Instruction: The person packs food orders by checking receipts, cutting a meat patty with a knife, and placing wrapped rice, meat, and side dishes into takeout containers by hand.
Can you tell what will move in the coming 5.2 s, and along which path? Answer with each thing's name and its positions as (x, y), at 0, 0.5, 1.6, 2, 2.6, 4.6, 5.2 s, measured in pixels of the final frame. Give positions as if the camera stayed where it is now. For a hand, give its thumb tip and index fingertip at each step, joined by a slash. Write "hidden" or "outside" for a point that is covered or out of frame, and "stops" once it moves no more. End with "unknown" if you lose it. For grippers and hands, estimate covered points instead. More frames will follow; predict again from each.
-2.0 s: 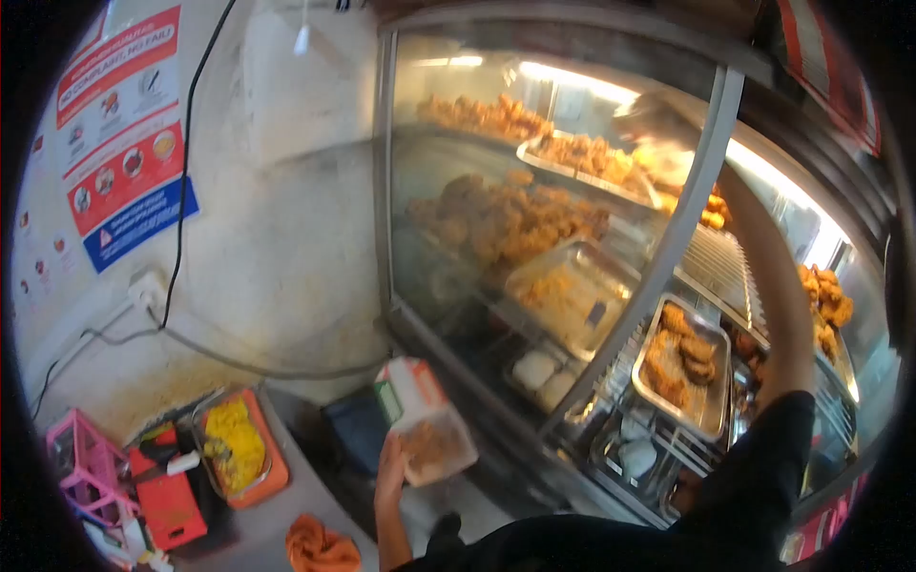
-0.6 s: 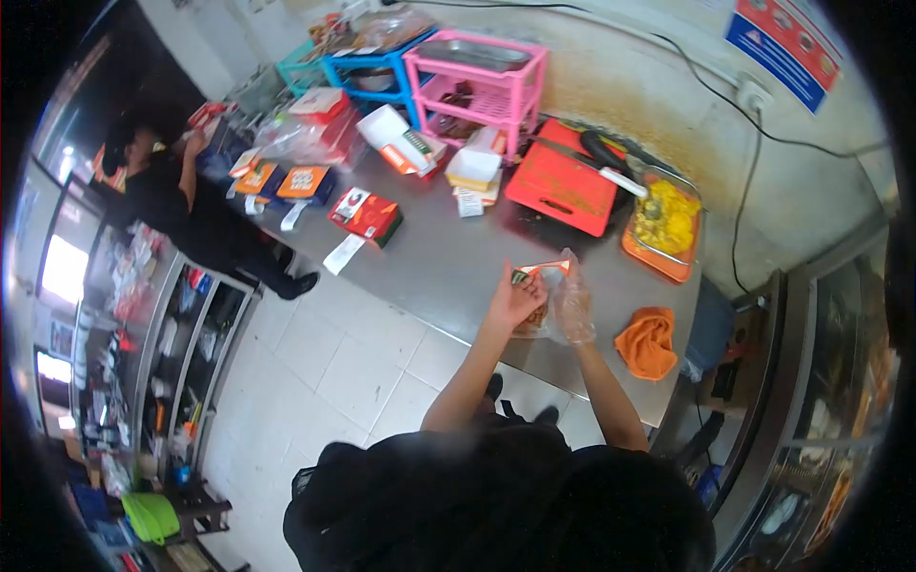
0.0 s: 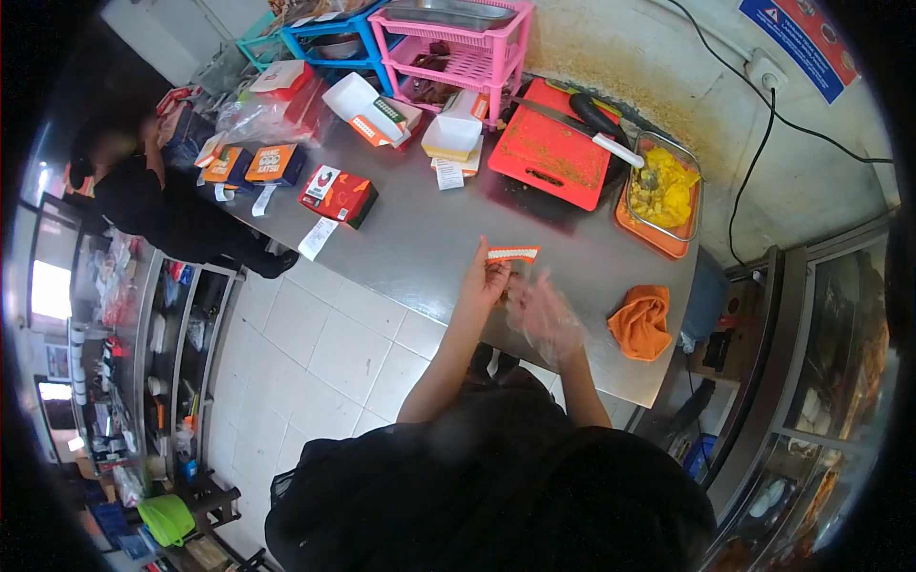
small white and orange takeout box: (511, 272) (511, 284) (504, 279) (494, 271) (368, 210) hidden hidden
left hand: (480, 234)/(490, 240) (492, 257)/(492, 260) (490, 282)/(499, 286) (493, 279)/(475, 278) (388, 353)/(393, 356) (97, 418)/(97, 416) (124, 423)/(124, 423)
right hand: (538, 271)/(522, 280) (540, 268)/(539, 265) (521, 291)/(515, 293) (500, 286)/(494, 245) (363, 221)/(356, 176) (127, 360)/(123, 361) (104, 358)/(108, 359)

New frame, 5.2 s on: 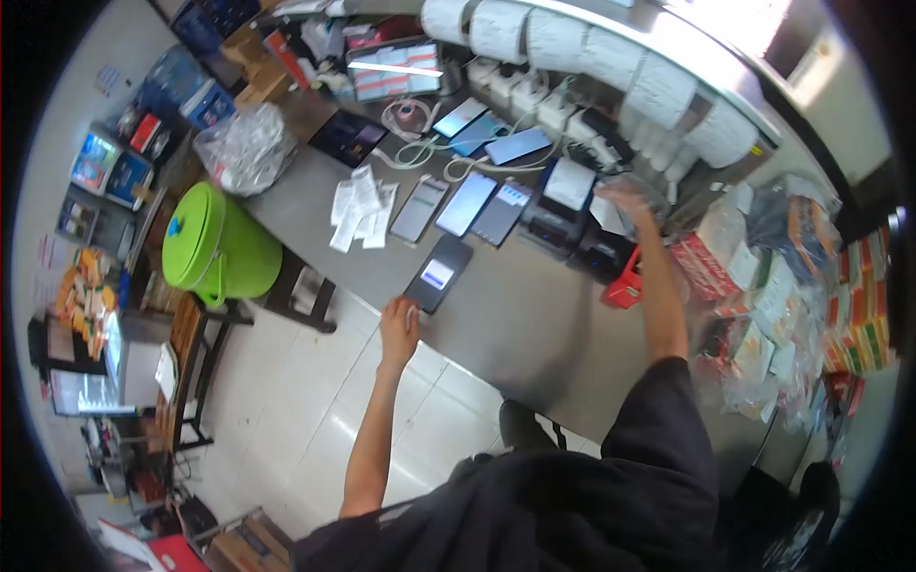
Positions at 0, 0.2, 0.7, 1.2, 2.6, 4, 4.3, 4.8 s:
Mang Katsu order receipt: (610, 214) (576, 284) outside hidden hidden hidden hidden hidden
left hand: (416, 309)/(415, 300) (421, 294)/(423, 279) (541, 362)/(543, 363) unknown
right hand: (604, 189)/(596, 194) (627, 270)/(628, 273) (687, 462)/(693, 449) outside unknown

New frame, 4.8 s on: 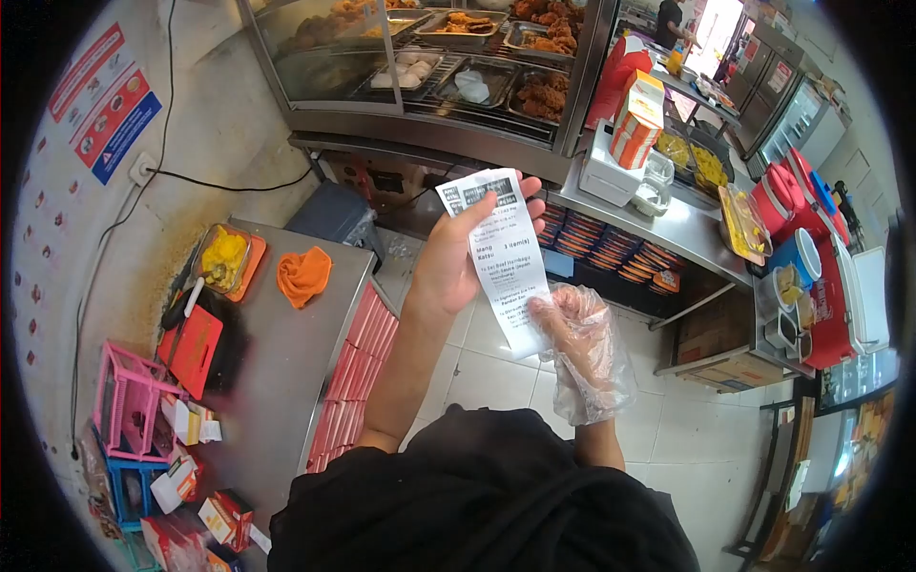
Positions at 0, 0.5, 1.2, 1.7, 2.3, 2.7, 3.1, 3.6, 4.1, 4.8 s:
Mang Katsu order receipt: (508, 265) (512, 263) (531, 249) (512, 251) (704, 344) (657, 432) (625, 362) (581, 283) (546, 227) (652, 252)
Ayam Bang Dava order receipt: (452, 197) (456, 188) (488, 202) hidden hidden hidden hidden hidden hidden hidden
left hand: (484, 178)/(517, 171) (500, 174)/(523, 167) (515, 188)/(540, 170) (498, 180)/(527, 170) (717, 364)/(718, 348) (678, 486)/(700, 448) outside outside/(540, 569) (544, 175)/(593, 192) (652, 228)/(658, 237)
right hand: (536, 300)/(536, 308) (535, 318)/(537, 330) (550, 297)/(557, 268) (548, 292)/(553, 311) (588, 76)/(595, 80) (488, 52)/(496, 39) (321, 71)/(325, 53) (256, 106)/(261, 93) (536, 170)/(527, 164) (677, 285)/(668, 292)

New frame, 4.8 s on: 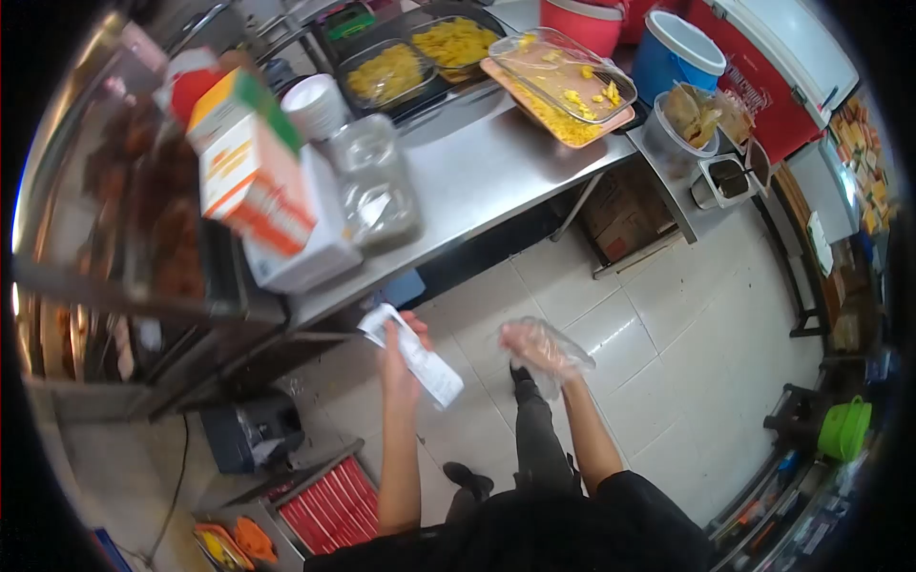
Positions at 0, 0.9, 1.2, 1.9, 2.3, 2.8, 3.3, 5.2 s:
Mang Katsu order receipt: (415, 357) (537, 263) (534, 281) (502, 265) (500, 272) (503, 283) (505, 282) (523, 546)
Ayam Bang Dava order receipt: hidden (494, 265) (493, 267) (495, 291) (496, 295) (500, 306) (499, 305) hidden
left hand: (389, 319)/(412, 313) (486, 231)/(504, 234) (480, 229)/(504, 233) (489, 246)/(505, 250) (486, 254)/(496, 254) (462, 261)/(478, 259) (461, 257)/(479, 257) (504, 540)/(509, 537)
right hand: (502, 333)/(499, 342) (538, 241)/(541, 245) (529, 265)/(532, 268) (508, 235)/(514, 239) (531, 196)/(532, 200) (530, 192)/(531, 196) (527, 191)/(527, 195) (407, 547)/(394, 537)

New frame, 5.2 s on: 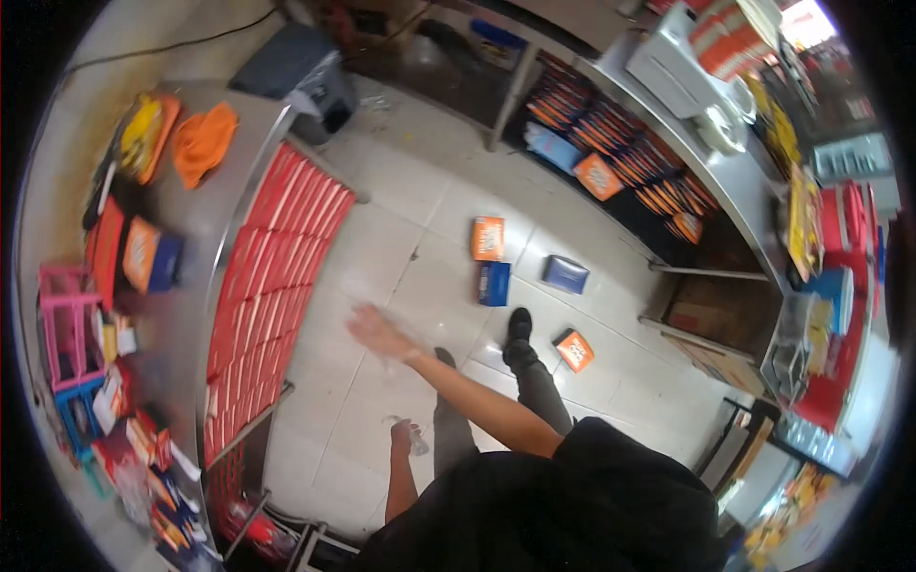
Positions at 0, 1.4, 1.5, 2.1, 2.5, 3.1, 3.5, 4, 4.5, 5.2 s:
Mang Katsu order receipt: (414, 438) (482, 245) (492, 246) (474, 279) (495, 283) (566, 222) (515, 224) (512, 213) (574, 180) (518, 183)
orange and blue Mang Katsu box: (565, 273) (640, 223) (637, 235) (637, 235) (637, 235) (637, 235) (637, 235) (637, 235) (637, 235) hidden
orange and blue Mang Katsu box: (488, 237) (523, 243) (528, 245) (643, 228) (643, 229) (643, 229) (643, 229) (643, 229) (643, 229) hidden
orange and blue Mang Katsu box: (494, 283) (494, 283) (494, 283) (493, 279) (510, 278) (590, 221) (537, 227) (537, 214) (597, 188) (579, 203)
orange and blue Mang Katsu box: (574, 350) (574, 350) (574, 350) (574, 350) (574, 350) (586, 327) (657, 212) stops
left hand: (407, 414)/(410, 416) (506, 249)/(486, 238) (511, 248)/(497, 242) (489, 266)/(469, 264) (516, 289)/(494, 272) (579, 235)/(573, 205) (537, 236)/(515, 209) (534, 224)/(511, 197) (585, 199)/(589, 171) (522, 167)/(536, 165)
right hand: (351, 328)/(351, 303) (612, 216)/(623, 209) (565, 242)/(573, 234) (632, 235)/(648, 227) (569, 337)/(588, 318) (587, 321)/(607, 316) (649, 228)/(669, 217) (597, 186)/(607, 173) (621, 203)/(627, 197) (529, 186)/(526, 176)

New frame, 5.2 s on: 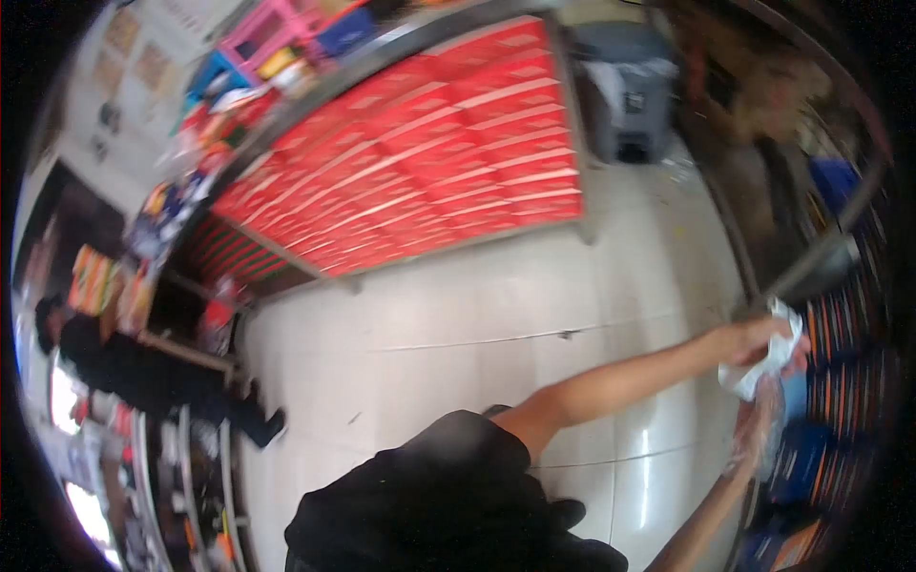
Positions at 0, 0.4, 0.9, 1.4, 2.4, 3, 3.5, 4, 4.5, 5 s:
Mang Katsu order receipt: (766, 352) (206, 172) (154, 316) (162, 329) hidden (212, 372) (178, 291) (155, 178) (163, 53) (148, 38)
Ayam Bang Dava order receipt: hidden hidden hidden hidden hidden hidden hidden hidden (163, 61) (144, 56)
red takeout box with rooster logo: hidden hidden (291, 229) (291, 229) (301, 261) (207, 321) (160, 193) (227, 64) (236, 60) (236, 60)
left hand: (792, 329)/(804, 347) (230, 41)/(340, 25) (151, 305)/(164, 296) (158, 335)/(163, 316) (270, 273)/(286, 283) (210, 350)/(225, 355) (149, 224)/(169, 236) (205, 92)/(228, 98) (163, 48)/(185, 40) (148, 50)/(156, 38)
right hand: (766, 376)/(769, 363) (437, 335)/(474, 302) (167, 304)/(172, 314) (243, 253)/(246, 251) (301, 233)/(310, 228) (209, 303)/(201, 296) (150, 170)/(167, 162) (225, 26)/(242, 29) (159, 48)/(170, 36) (147, 33)/(148, 30)

